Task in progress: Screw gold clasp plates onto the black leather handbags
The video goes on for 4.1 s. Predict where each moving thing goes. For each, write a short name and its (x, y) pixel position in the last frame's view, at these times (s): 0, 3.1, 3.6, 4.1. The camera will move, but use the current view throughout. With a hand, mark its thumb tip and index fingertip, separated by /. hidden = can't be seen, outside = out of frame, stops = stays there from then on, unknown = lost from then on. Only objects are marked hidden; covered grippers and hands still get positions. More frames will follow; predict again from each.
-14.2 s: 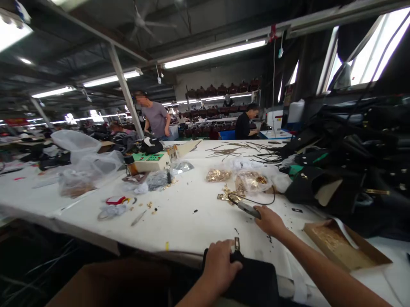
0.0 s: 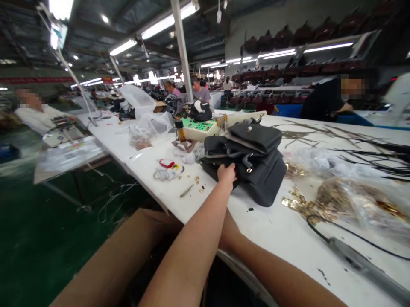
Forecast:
black handbag with wrapped handle: hidden (211, 280) outside outside
black handbag with gold lock: hidden (152, 226) (200, 189) (200, 179)
left hand: (239, 158)/(235, 160) (183, 239)/(179, 245) (231, 175)/(223, 173) (204, 155)/(198, 159)
right hand: (204, 222)/(203, 215) (213, 287)/(214, 255) outside/(345, 297) unknown

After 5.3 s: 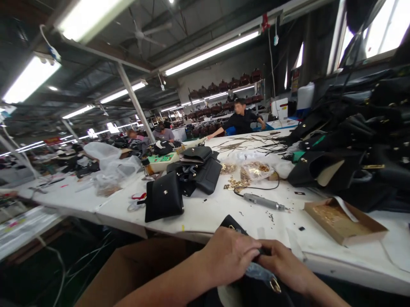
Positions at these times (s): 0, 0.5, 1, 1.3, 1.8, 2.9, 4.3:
black handbag with wrapped handle: (247, 277) (260, 287) (256, 284) (247, 271) (253, 270) (255, 262) (255, 248)
left hand: (261, 254)/(263, 252) (230, 274)/(257, 258) (243, 242)/(248, 247) (246, 229)/(235, 238) (257, 230)/(248, 239) (251, 222)/(255, 226) (245, 224)/(244, 231)
right hand: (256, 257)/(251, 260) (261, 252)/(258, 253) (260, 245)/(255, 256) (267, 267)/(262, 260) (268, 227)/(266, 221) (253, 222)/(250, 219) (251, 199)/(250, 200)

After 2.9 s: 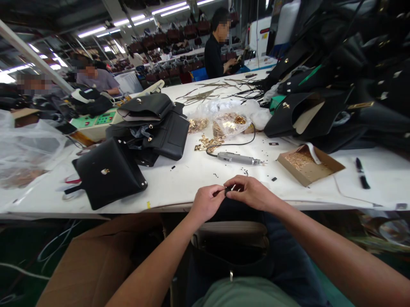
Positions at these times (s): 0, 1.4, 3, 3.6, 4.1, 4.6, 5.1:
black handbag with wrapped handle: (231, 235) (230, 218) (220, 188) (232, 228) (230, 230) (228, 231) (226, 232)
gold clasp plate: hidden hidden hidden (227, 177) (226, 187) (223, 185) (223, 187)
left hand: (225, 192)/(229, 194) (219, 195)/(218, 202) (220, 195)/(223, 192) (223, 193)/(224, 197) (222, 189)/(224, 188) stops
right hand: (228, 193)/(224, 189) (225, 165)/(224, 167) (197, 155)/(204, 157) (231, 178)/(229, 176) (228, 184)/(223, 180) (224, 182)/(224, 180) (224, 187)/(222, 183)

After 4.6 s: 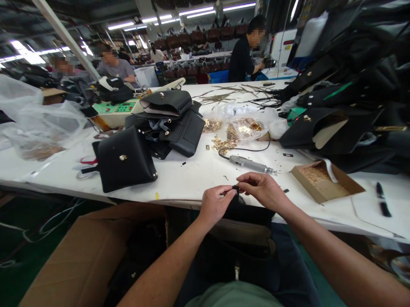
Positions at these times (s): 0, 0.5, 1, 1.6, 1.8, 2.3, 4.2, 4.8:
black handbag with wrapped handle: (238, 235) (236, 235) (238, 238) (239, 239) (239, 239) (239, 240) (235, 252) (245, 248)
gold clasp plate: (237, 188) (236, 190) (236, 194) (237, 195) (237, 195) (235, 194) (234, 233) (244, 208)
left hand: (235, 191)/(239, 191) (235, 193)/(237, 191) (235, 195)/(236, 196) (236, 196)/(236, 196) (237, 196)/(236, 197) (237, 195)/(237, 197) (244, 253)/(243, 234) (247, 227)/(236, 222)
right hand: (239, 185)/(237, 182) (238, 190)/(236, 185) (240, 192)/(235, 185) (242, 196)/(237, 185) (243, 197)/(238, 186) (239, 193)/(237, 190) unknown

